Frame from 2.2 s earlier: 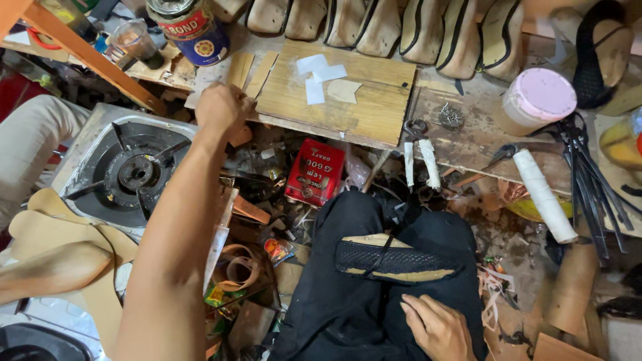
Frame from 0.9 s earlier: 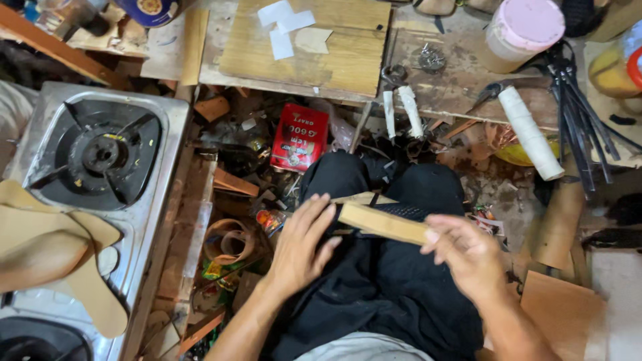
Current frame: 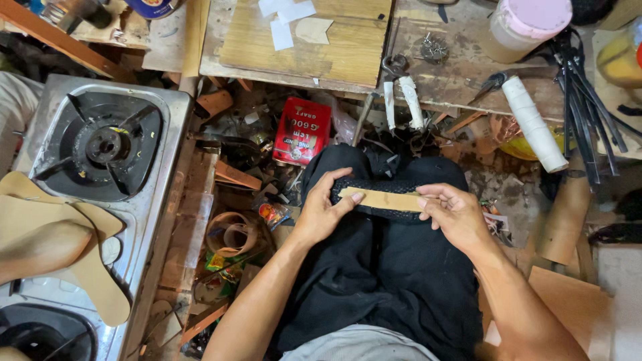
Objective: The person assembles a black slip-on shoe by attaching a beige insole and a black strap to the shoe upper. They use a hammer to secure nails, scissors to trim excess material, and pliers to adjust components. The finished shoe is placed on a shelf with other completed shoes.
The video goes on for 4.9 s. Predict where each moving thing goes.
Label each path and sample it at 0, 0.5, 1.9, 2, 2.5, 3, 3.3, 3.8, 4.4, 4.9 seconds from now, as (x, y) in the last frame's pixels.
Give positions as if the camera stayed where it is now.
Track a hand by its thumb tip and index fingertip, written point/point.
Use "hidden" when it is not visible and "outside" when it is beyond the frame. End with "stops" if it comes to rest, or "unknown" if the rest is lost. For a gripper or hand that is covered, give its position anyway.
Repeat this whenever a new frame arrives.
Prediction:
beige insole strip: (381, 200) (392, 199) (389, 198) (388, 198) (389, 197) stops
black strapped shoe on a last: (383, 201) (394, 200) (389, 201) (388, 201) (389, 200) (391, 195) (391, 196) (394, 197) (400, 195) (396, 198)
hammer with white wrapped handle: (527, 116) (527, 116) (507, 268) (458, 236) (516, 294) (420, 224) (512, 276) (475, 241) (404, 218) (450, 240)
left hand: (359, 198)/(351, 171) (359, 193)/(352, 176) (355, 193)/(348, 175) (355, 190)/(348, 172) (352, 191)/(347, 174) (357, 185)/(350, 168) (353, 188)/(348, 172) (367, 211)/(353, 169) (365, 199)/(359, 169) (355, 192)/(353, 173)
right hand: (423, 203)/(419, 192) (490, 154)/(502, 140) (484, 270)/(493, 261) (445, 257)/(463, 235) (486, 300)/(489, 278) (418, 247)/(430, 219) (469, 270)/(495, 245) (464, 266)/(477, 233) (403, 240)/(411, 218) (440, 259)/(443, 245)

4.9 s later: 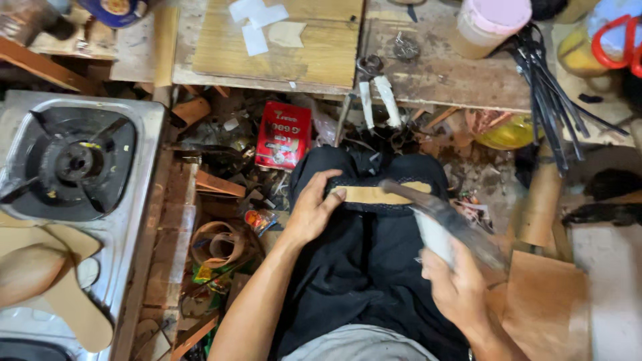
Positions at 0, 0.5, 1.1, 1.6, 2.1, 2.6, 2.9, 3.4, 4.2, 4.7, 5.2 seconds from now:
black strapped shoe on a last: (381, 196) (380, 194) (370, 201) (384, 233) (381, 235) (398, 215) (490, 136) outside outside outside outside
hammer with white wrapped handle: (434, 233) (448, 222) (500, 93) (508, 104) stops
left hand: (340, 192)/(337, 174) (338, 188)/(334, 170) (342, 211)/(334, 201) (343, 262)/(347, 234) (348, 263)/(356, 223) (356, 262)/(363, 226) (294, 239)/(291, 224) (283, 234)/(277, 221) (293, 233)/(288, 220) (303, 226)/(298, 211) (307, 212)/(301, 195)
right hand: (426, 252)/(429, 238) (452, 240)/(455, 234) (492, 113)/(509, 83) (463, 168)/(480, 148) (389, 261)/(390, 253) (369, 268)/(414, 217) (483, 181)/(512, 137) outside outside outside outside

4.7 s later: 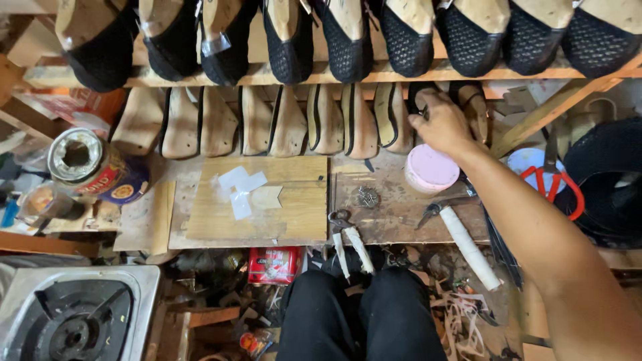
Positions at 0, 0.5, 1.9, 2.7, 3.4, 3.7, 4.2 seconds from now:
wooden shoe last with insole: (393, 118) (391, 119) (341, 319) (346, 313) (347, 316) (360, 324) (360, 324)
black mesh shoe upper: hidden hidden (625, 161) (625, 161) outside (412, 253) (348, 317)
left hand: (301, 343)/(295, 326) (303, 332)/(295, 312) (300, 315)/(291, 297) (306, 315)/(300, 297) (305, 315)/(295, 292) (297, 321)/(326, 289) (302, 305)/(306, 309)
right hand: (407, 112)/(418, 84) (370, 117)/(386, 82) (410, 318)/(408, 293) (519, 206)/(525, 188) outside (466, 351)/(463, 342) (414, 332)/(414, 312)

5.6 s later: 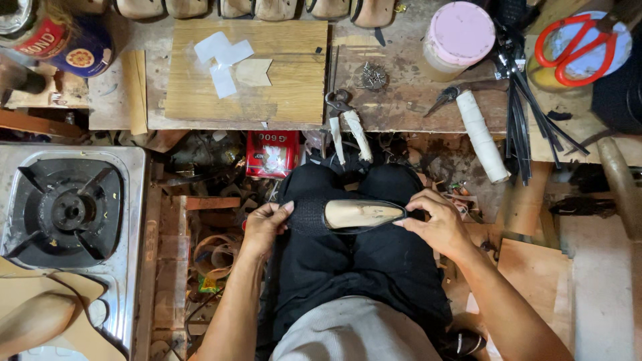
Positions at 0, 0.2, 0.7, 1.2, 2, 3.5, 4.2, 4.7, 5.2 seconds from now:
black mesh shoe upper: (343, 214) (344, 211) (349, 208) (349, 208) (349, 208) (349, 208) (349, 208) (347, 211) (356, 219)
small clear plastic piece: hidden hidden hidden hidden (197, 59) (214, 55) (358, 117) (413, 187) (431, 210)
left hand: (291, 204)/(286, 214) (292, 199)/(289, 209) (234, 94)/(222, 85) (211, 50)/(205, 49) (206, 61)/(188, 25) (225, 56)/(213, 33) (258, 87)/(256, 69) (305, 202)/(289, 187) (317, 211)/(316, 215)
right hand: (401, 223)/(411, 209) (401, 223)/(411, 209) (414, 229)/(419, 197) (426, 224)/(431, 199) (422, 206)/(425, 186) (373, 183)/(375, 165) (364, 126)/(360, 121) (431, 193)/(430, 190) (449, 212)/(449, 210)

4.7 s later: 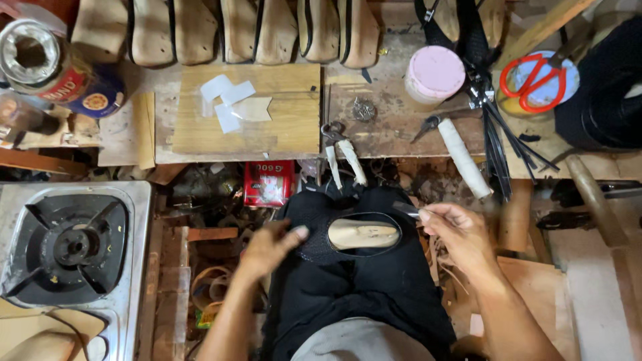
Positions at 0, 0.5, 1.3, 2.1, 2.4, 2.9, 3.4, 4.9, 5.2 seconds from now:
wooden shoe last with insole: (349, 235) (349, 235) (349, 235) (349, 235) (349, 235) (349, 235) (343, 238) (360, 259) (369, 259)
black mesh shoe upper: (345, 235) (354, 242) (368, 238) (348, 242) (342, 237) (342, 240) (340, 239) (341, 247) (348, 246)
small clear plastic piece: (406, 210) (425, 232) (411, 230) (410, 230) hidden hidden hidden hidden hidden
left hand: (302, 229)/(286, 215) (314, 237)/(314, 241) (338, 238)/(337, 249) (307, 241)/(309, 249) (288, 233)/(288, 243) (291, 235)/(286, 243) (285, 235)/(281, 241) (262, 252)/(253, 258) (271, 252)/(264, 257)
right hand: (424, 215)/(422, 212) (442, 232)/(443, 230) (419, 228)/(425, 225) (411, 229)/(414, 223) (410, 233)/(403, 214) (397, 244)/(401, 229) (395, 243)/(400, 230) (412, 250)/(414, 237) (424, 250)/(426, 235)

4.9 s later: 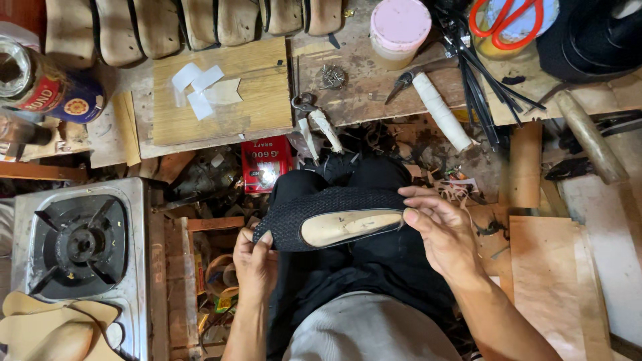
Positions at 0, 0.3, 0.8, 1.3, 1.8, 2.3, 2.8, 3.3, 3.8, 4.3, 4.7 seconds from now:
wooden shoe last with insole: (336, 224) (342, 222) (355, 210) (366, 206) (371, 200) (365, 205) (342, 232) (316, 210) (307, 207) (301, 214) (304, 231)
black mesh shoe upper: (331, 219) (337, 217) (350, 208) (361, 209) (367, 209) (373, 193) (351, 225) (320, 208) (309, 204) (304, 213) (311, 225)
left hand: (266, 236)/(258, 242) (275, 234)/(268, 240) (290, 224)/(282, 228) (315, 217)/(308, 226) (332, 224)/(325, 232) (367, 211)/(361, 167) (341, 216)/(340, 180) (289, 178)/(295, 173) (265, 177)/(270, 172) (260, 191)/(268, 187) (261, 212)/(270, 197)
right hand: (411, 216)/(411, 203) (422, 214)/(422, 199) (432, 201)/(426, 189) (434, 197)/(439, 183) (350, 230)/(351, 217) (380, 207)/(381, 178) (355, 221)/(357, 187) (371, 213)/(367, 177) (366, 233)/(359, 228) (384, 220)/(366, 225) (384, 228)/(370, 223)

